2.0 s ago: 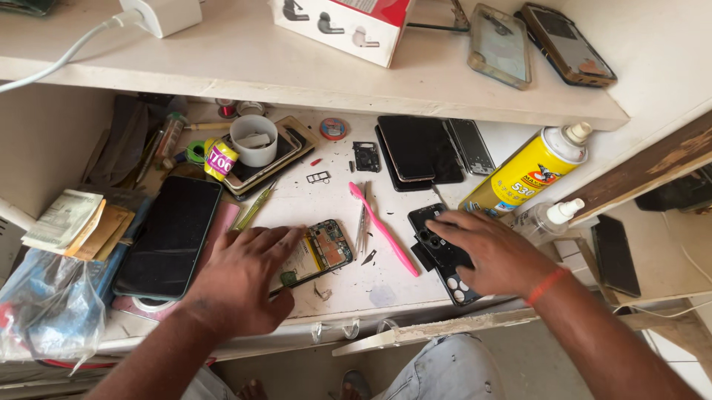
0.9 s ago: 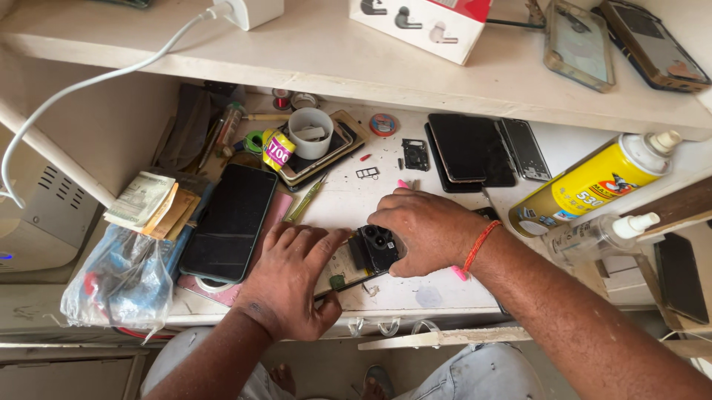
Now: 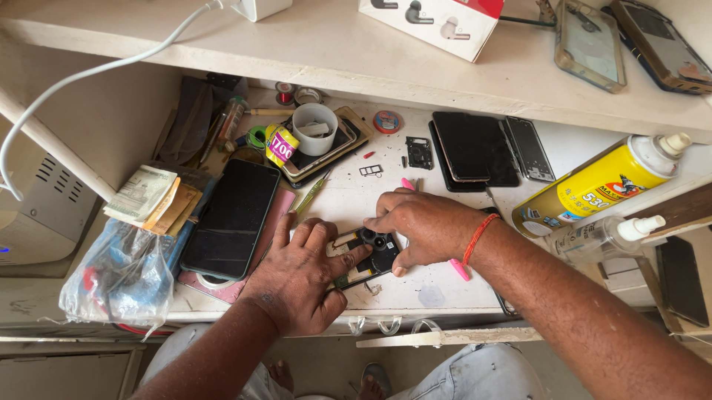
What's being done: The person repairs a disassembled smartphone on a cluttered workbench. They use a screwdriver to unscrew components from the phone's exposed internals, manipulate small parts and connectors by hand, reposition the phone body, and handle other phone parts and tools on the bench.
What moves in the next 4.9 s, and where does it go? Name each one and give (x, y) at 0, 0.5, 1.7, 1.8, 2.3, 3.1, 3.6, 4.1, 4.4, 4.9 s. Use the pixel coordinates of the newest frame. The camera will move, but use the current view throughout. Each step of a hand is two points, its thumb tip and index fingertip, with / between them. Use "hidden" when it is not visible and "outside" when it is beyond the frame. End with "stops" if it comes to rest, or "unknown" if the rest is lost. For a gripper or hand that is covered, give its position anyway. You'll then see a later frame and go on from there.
opened smartphone body: (352, 262) (352, 260) (368, 253) (370, 252) (372, 258) (368, 254) (367, 253) (367, 255) (366, 254) (368, 261)
yellow-green screwdriver: (310, 193) (310, 193) (310, 193) (310, 193) (310, 193) (401, 171) (425, 227) (410, 231) (406, 232) (391, 237)
left hand: (339, 299)/(370, 246) (340, 297)/(372, 244) (360, 281)/(367, 247) (359, 282)/(365, 246) (361, 286)/(368, 247) (358, 285)/(366, 249) stops
right hand: (400, 278)/(367, 226) (396, 263)/(374, 229) (499, 222)/(493, 221) (513, 223)/(509, 226) (345, 200)/(324, 193) (392, 178)/(396, 169) (400, 245)/(460, 201) (390, 250)/(437, 206) (387, 251)/(431, 206) (369, 251)/(388, 211)

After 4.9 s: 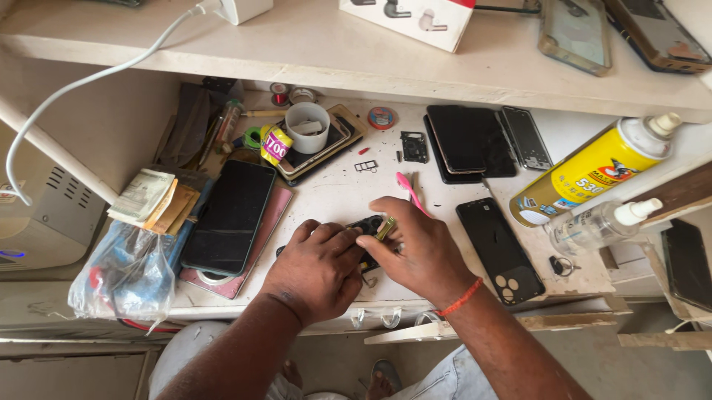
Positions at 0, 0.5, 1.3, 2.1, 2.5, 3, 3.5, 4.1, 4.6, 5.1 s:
black camera cover plate: (366, 230) (369, 242) (365, 249) (373, 240) (371, 240) (371, 240) (371, 240) (365, 235) stops
yellow-green screwdriver: (384, 230) (384, 225) (375, 223) (411, 235) (408, 237) (408, 238) (402, 233) (391, 239) (386, 240) (382, 225)
right hand: (365, 245)/(381, 205) (370, 230)/(374, 201) (359, 235)/(368, 213) (392, 245)/(410, 194) (390, 246)/(407, 195) (391, 246)/(409, 196) (383, 246)/(398, 197) (371, 251)/(379, 224) (366, 251)/(374, 222) (361, 241)/(384, 232)

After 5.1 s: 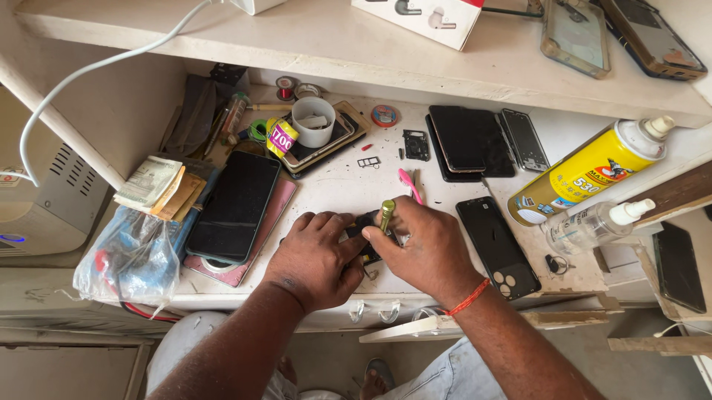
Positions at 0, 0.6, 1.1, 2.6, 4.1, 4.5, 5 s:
black camera cover plate: (364, 229) (370, 231) (377, 234) stops
yellow-green screwdriver: (386, 218) (392, 235) (431, 210) (416, 215) (417, 199) stops
right hand: (364, 233)/(387, 225) (384, 242)/(383, 224) (420, 215)/(440, 182) (396, 223)/(410, 199) (410, 205)/(418, 164) (406, 206)/(418, 165) (404, 206)/(414, 167)

